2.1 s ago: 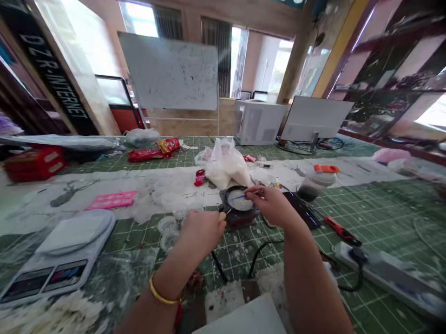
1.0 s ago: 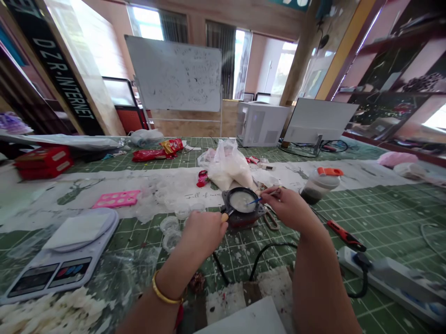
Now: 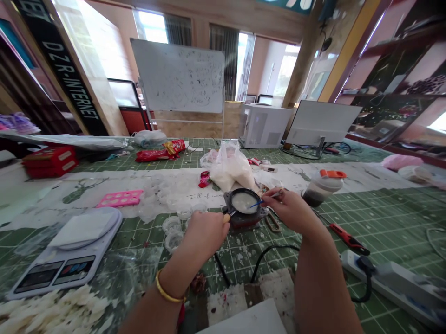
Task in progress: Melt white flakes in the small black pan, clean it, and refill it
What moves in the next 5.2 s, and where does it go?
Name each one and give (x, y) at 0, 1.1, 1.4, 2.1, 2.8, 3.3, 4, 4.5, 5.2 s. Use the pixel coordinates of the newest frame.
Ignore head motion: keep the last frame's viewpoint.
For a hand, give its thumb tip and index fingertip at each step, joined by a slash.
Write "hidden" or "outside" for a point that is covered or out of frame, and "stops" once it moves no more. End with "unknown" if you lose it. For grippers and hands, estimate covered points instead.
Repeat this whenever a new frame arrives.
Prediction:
thin blue stirring tool: (263, 199) (253, 194) (252, 196) (262, 194) (265, 193) (264, 191) (275, 190) (273, 190) (274, 194)
right hand: (263, 196)/(259, 200) (259, 195)/(255, 196) (259, 196)/(255, 198) (265, 194)/(262, 197) (265, 191)/(263, 195) (267, 187)/(265, 194) (277, 183)/(278, 193) (276, 183)/(278, 194) (273, 188)/(273, 195)

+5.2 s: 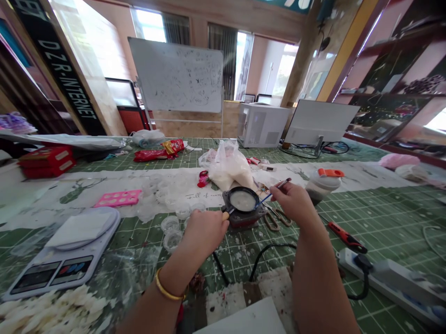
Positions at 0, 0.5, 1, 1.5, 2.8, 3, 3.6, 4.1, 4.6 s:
thin blue stirring tool: (272, 193) (257, 191) (264, 185) (260, 190) (262, 197) (254, 193) (252, 197) (262, 191) (263, 192)
right hand: (271, 187)/(271, 195) (262, 190)/(259, 192) (263, 183)/(260, 185) (260, 188)/(258, 192) (259, 193)/(256, 199) (258, 193)/(253, 195) (255, 194)/(251, 199) (262, 188)/(259, 195) (264, 187)/(263, 194)

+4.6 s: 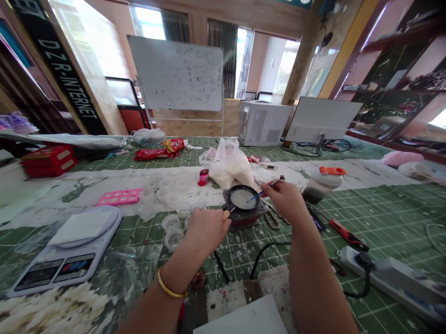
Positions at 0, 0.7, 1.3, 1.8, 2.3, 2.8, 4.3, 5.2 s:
thin blue stirring tool: (263, 190) (256, 195) (267, 188) (259, 191) (258, 188) (264, 189) (259, 187) (266, 192)
right hand: (265, 186)/(264, 192) (257, 192)/(256, 197) (268, 183)/(268, 187) (262, 186)/(259, 191) (259, 186)/(256, 188) (265, 186)/(263, 191) (260, 188)/(257, 189) (267, 191)/(264, 195)

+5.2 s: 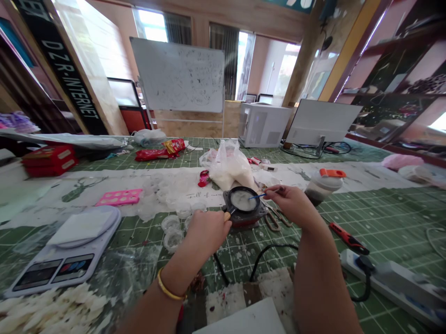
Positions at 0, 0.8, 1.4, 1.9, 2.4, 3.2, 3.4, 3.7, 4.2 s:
thin blue stirring tool: (266, 193) (260, 193) (282, 188) (281, 184) (267, 190) (263, 188) (263, 188) (267, 190) (275, 188)
right hand: (267, 192)/(264, 196) (264, 192)/(260, 195) (283, 180)/(281, 191) (285, 178)/(280, 186) (269, 188)/(268, 191) (266, 185)/(264, 187) (265, 186)/(264, 186) (268, 183)/(267, 189) (278, 180)/(279, 191)

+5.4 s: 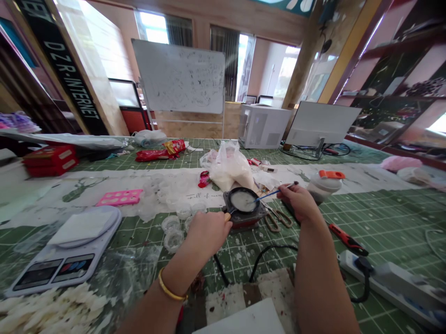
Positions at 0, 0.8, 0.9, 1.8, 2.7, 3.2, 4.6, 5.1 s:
thin blue stirring tool: (277, 191) (271, 191) (277, 191) (275, 190) (270, 193) (266, 193) (256, 190) (253, 196)
right hand: (279, 187)/(278, 189) (275, 187)/(274, 187) (279, 187)/(279, 187) (278, 183)/(279, 189) (273, 188)/(271, 192) (267, 191)/(266, 196) (259, 189)/(256, 189) (257, 192)/(254, 196)

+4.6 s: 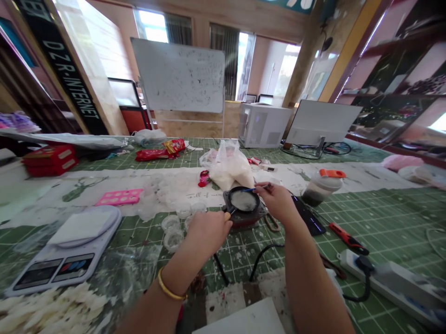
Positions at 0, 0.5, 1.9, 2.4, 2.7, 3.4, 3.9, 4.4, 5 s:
thin blue stirring tool: (256, 189) (253, 196) (263, 197) (252, 196) (252, 196) (252, 197) (251, 198) (262, 196) (264, 198)
right hand: (259, 188)/(256, 189) (257, 191)/(255, 196) (262, 192)/(259, 198) (258, 194)/(254, 196) (258, 195)/(252, 195) (256, 195)/(251, 195) (256, 195)/(251, 195) (264, 195)/(259, 196) (267, 194)/(263, 197)

